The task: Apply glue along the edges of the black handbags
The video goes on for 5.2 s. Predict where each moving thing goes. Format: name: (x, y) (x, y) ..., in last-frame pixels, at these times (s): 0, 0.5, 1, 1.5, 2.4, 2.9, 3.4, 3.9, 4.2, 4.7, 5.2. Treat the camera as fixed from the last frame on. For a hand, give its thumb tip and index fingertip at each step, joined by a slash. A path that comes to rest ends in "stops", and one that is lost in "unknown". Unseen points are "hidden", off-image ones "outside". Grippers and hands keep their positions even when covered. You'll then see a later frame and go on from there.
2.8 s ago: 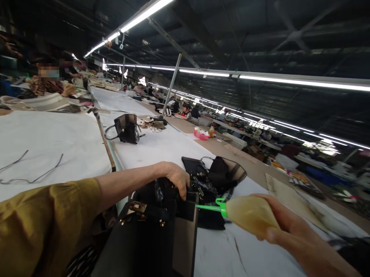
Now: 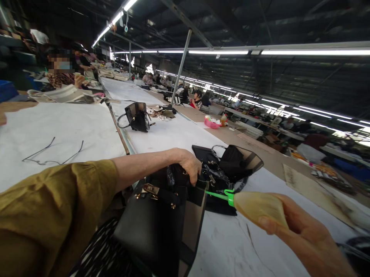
glue bottle with green nozzle: (257, 209) (252, 221) (246, 245) (245, 261) (243, 232) (240, 231) (235, 236) (232, 243) (232, 243) (231, 244) (230, 247)
black handbag with tan side panels: (165, 219) (166, 221) (167, 218) (170, 213) (184, 206) (183, 205) (181, 215) (178, 219) (176, 223) (175, 226) (175, 227)
left hand: (194, 186)/(195, 188) (194, 185)/(197, 185) (194, 185)/(194, 185) (195, 184)/(195, 183) (199, 194)/(207, 194) (195, 205)/(202, 203) (187, 213)/(197, 210) (186, 215)/(197, 212) (187, 220)/(194, 218) (185, 223)/(194, 220) (185, 226)/(194, 222)
right hand: (261, 212)/(255, 203) (256, 227)/(250, 214) (249, 252)/(244, 237) (248, 264)/(242, 253) (248, 235)/(246, 228) (242, 236)/(242, 227) (237, 240)/(237, 234) (235, 246)/(234, 243) (235, 245)/(235, 248) (234, 246)/(235, 249) (232, 249)/(232, 251)

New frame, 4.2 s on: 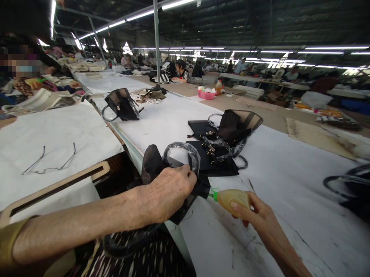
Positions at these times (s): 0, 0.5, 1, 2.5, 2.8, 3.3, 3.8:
glue bottle with green nozzle: (232, 200) (231, 201) (230, 204) (232, 228) (235, 235) (233, 241) (233, 223)
right hand: (234, 201)/(235, 203) (233, 202)/(235, 204) (232, 205)/(232, 206) (237, 227)/(229, 224) (240, 231)/(229, 229) (239, 233)/(227, 234) (238, 221)/(233, 222)

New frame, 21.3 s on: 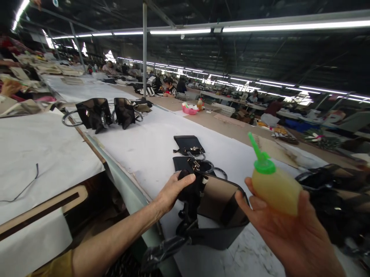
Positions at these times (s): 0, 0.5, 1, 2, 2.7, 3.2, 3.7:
glue bottle with green nozzle: (275, 189) (259, 184) (256, 185) hidden (255, 187) (240, 184) (234, 184)
black handbag with tan side panels: (214, 212) (211, 214) (213, 213) (180, 199) (164, 221) stops
left hand: (195, 177)/(196, 178) (203, 194)/(188, 183) (198, 189)/(190, 191) (186, 154)/(185, 156) (178, 177)/(181, 176) (178, 180)/(183, 179) (179, 182)/(183, 180)
right hand: (302, 187)/(269, 175) (280, 181)/(257, 174) (274, 182)/(256, 175) unknown

